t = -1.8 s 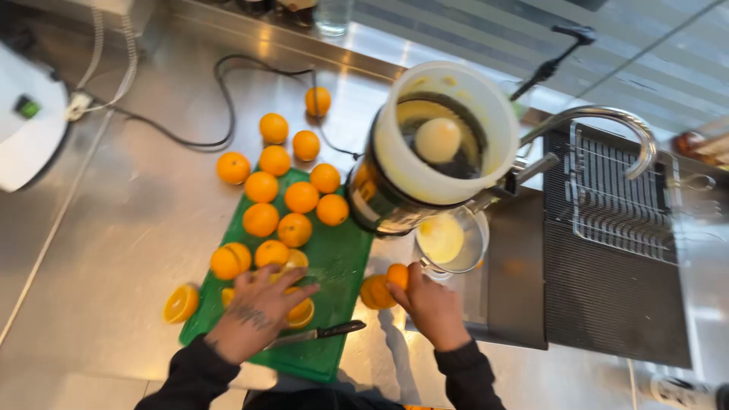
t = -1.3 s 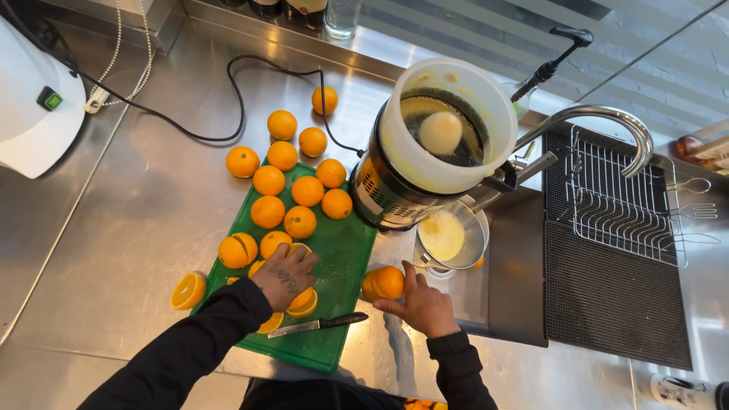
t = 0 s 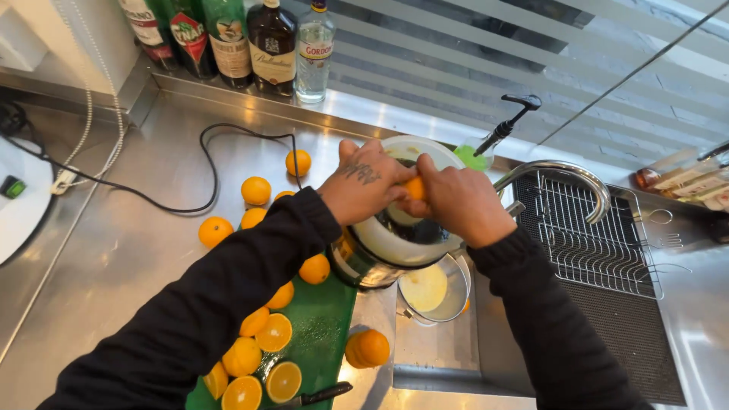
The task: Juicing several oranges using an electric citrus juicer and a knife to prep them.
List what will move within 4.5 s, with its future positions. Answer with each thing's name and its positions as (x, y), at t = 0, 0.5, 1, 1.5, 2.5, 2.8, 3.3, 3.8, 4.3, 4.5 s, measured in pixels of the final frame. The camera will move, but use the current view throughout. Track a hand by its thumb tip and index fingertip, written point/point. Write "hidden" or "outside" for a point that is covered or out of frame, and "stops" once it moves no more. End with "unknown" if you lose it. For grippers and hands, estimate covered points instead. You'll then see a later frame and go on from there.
squeezed orange half: (372, 347) (372, 347) (372, 347) (372, 347) outside outside hidden hidden hidden hidden
stack of orange peels: (358, 352) (358, 352) (358, 352) (358, 352) outside outside hidden hidden hidden hidden
orange half: (415, 188) (406, 174) (406, 177) (401, 311) outside outside hidden hidden hidden hidden
orange half: (284, 382) (284, 382) (284, 382) (284, 382) (307, 361) (334, 344) (420, 334) (411, 178) (407, 191) (404, 187)
left hand: (400, 195)/(410, 180) (403, 183)/(399, 182) (392, 180)/(381, 185) (285, 367)/(325, 336) (310, 386)/(326, 345) (348, 375)/(357, 330) (432, 375)/(434, 333) (395, 176)/(411, 155) (402, 182)/(393, 181) (401, 186)/(396, 170)
right hand: (401, 205)/(429, 174) (387, 194)/(424, 180) (389, 190)/(420, 186) (393, 324)/(418, 303) outside outside (423, 363)/(438, 308) (395, 200)/(425, 162) (385, 191)/(416, 172) (388, 189)/(419, 178)

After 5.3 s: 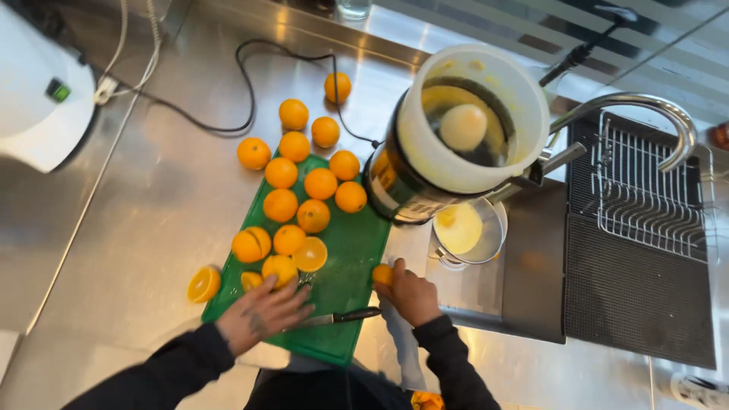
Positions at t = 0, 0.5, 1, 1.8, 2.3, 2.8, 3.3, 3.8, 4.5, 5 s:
orange half: (327, 283) (375, 265) (466, 120) (461, 113) (490, 206) (381, 277) stops
orange half: (309, 254) (309, 254) (309, 254) (309, 254) (309, 254) (360, 217) (468, 140) (454, 113) (452, 112) (491, 228)
left hand: (279, 317)/(312, 302) (366, 307)/(376, 254) (450, 118)/(471, 90) (457, 103)/(457, 93) (379, 212)/(386, 164) (313, 267)/(334, 243) (457, 194)/(462, 120) (446, 100)/(456, 87) (451, 106)/(448, 97) (368, 211)/(363, 166)
right hand: (374, 286)/(399, 272) (356, 296)/(378, 252) (450, 133)/(499, 99) (432, 120)/(482, 104) (464, 209)/(505, 186) (366, 287)/(398, 268) (447, 161)/(484, 115) (439, 124)/(477, 89) (433, 123)/(478, 100) (469, 238)/(502, 208)

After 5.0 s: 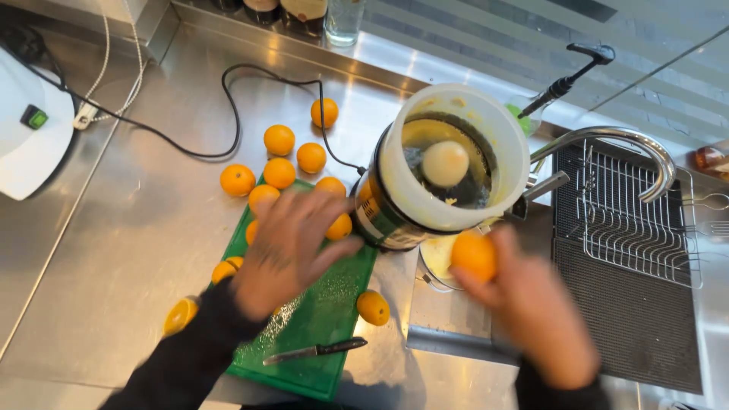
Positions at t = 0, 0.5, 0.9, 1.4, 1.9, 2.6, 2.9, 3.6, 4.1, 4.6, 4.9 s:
orange half: (474, 256) (368, 306) (376, 313) (376, 313) (376, 313) (376, 313) (376, 313) (376, 313) hidden hidden hidden
orange half: (266, 300) (269, 297) (303, 311) (458, 292) (444, 152) (435, 156) (438, 150) (400, 284) (375, 315) stops
orange half: (260, 312) (274, 318) (287, 324) (309, 310) (289, 308) (289, 308) (289, 308) (302, 309) (313, 309) (473, 219) (446, 162)
left hand: (353, 248)/(348, 203) (261, 316)/(261, 283) (291, 344)/(283, 297) (313, 341)/(307, 295) (418, 179)/(438, 141) (423, 147)/(420, 145) (428, 144)/(421, 145) (329, 299)/(335, 254) (318, 332)/(318, 289) (482, 257)/(473, 190) (433, 163)/(463, 131)
right hand: (454, 271)/(484, 240) (357, 323)/(386, 298) (290, 322)/(290, 297) (515, 304)/(433, 290) (432, 183)/(471, 135) (420, 163)/(455, 141) (416, 157)/(454, 136) (390, 301)/(420, 270) (371, 330)/(402, 292) (452, 241)/(478, 187) (425, 186)/(461, 139)

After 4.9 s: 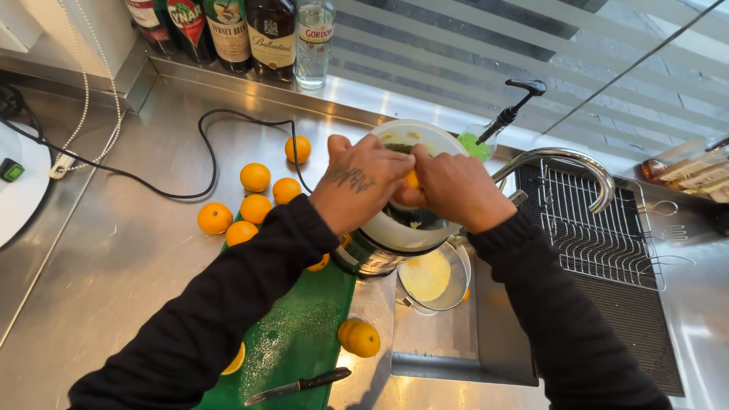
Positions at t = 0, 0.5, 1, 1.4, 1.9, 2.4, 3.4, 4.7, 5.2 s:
orange half: (346, 333) (346, 333) (346, 333) (346, 333) (421, 391) outside hidden hidden hidden
orange half: (363, 339) (363, 339) (363, 339) (363, 339) (434, 401) outside hidden hidden hidden
orange half: (411, 179) (410, 166) (408, 170) (442, 253) (346, 331) outside hidden hidden hidden
orange half: (232, 359) (232, 359) (232, 359) (234, 353) (237, 346) (274, 317) (424, 215) (407, 153) (291, 320)
left hand: (398, 179)/(421, 151) (407, 161)/(407, 150) (400, 168)/(396, 167) (370, 232)/(374, 193) (255, 379)/(227, 331) (278, 339)/(281, 309) (427, 244)/(410, 212) (394, 162)/(408, 147) (176, 368)/(121, 328)
right hand: (394, 200)/(423, 159) (395, 177)/(426, 160) (388, 180)/(422, 165) (425, 264)/(457, 244) (345, 358)/(341, 311) outside (407, 238)/(425, 193) (391, 163)/(424, 145) (280, 339)/(308, 311)

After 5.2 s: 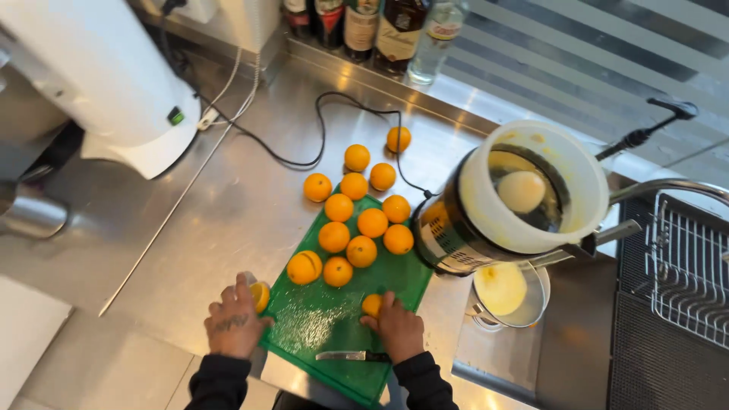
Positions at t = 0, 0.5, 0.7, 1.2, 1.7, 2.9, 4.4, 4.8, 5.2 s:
orange half: (372, 305) (377, 305) (379, 305) (384, 305) (384, 305) (401, 312) hidden hidden hidden
orange half: (259, 296) (359, 299) (480, 272) (540, 177) (533, 181) outside hidden hidden hidden
orange half: (311, 264) (311, 264) (311, 264) (311, 264) (311, 264) (311, 264) (367, 322) (586, 294) (545, 175)
orange half: (300, 270) (300, 270) (300, 270) (300, 270) (300, 270) (300, 270) (350, 323) (340, 311) (408, 296)
left hand: (274, 318)/(240, 272) (371, 328)/(359, 270) (486, 303)/(492, 236) (538, 174)/(545, 166) (528, 171)/(527, 169) (392, 325)/(414, 301) (358, 354)/(362, 301) (342, 330)/(344, 288) (511, 204)/(525, 173)
right hand: (361, 320)/(390, 301) (377, 312)/(371, 311) (464, 292)/(481, 253) (525, 190)/(565, 172) (515, 188)/(556, 177) outside (367, 311)/(357, 308) (568, 285)/(614, 273) (537, 182)/(582, 169)

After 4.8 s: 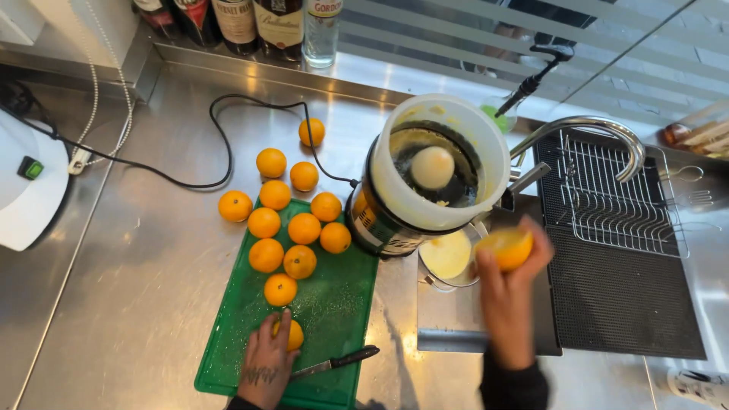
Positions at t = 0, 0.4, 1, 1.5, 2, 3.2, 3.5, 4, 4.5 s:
orange half: (505, 247) (446, 144) (446, 160) (444, 154) (449, 132) (339, 310) stops
orange half: (289, 335) (334, 322) (334, 322) (334, 322) (334, 322) (498, 140) (476, 129) (464, 132) (468, 128)
left hand: (299, 350)/(288, 310) (413, 192)/(416, 159) (457, 159)/(463, 135) (445, 144)/(449, 134) (443, 152)/(445, 135) (445, 171)/(486, 119) (450, 135)/(455, 120) (435, 144)/(447, 130) (443, 134)/(447, 125)
right hand: (484, 249)/(520, 223) (435, 158)/(471, 135) (439, 168)/(471, 141) (434, 166)/(467, 144) (446, 145)/(475, 128) (448, 151)/(475, 126) (428, 146)/(467, 126) (423, 162)/(463, 138) (432, 142)/(465, 130)

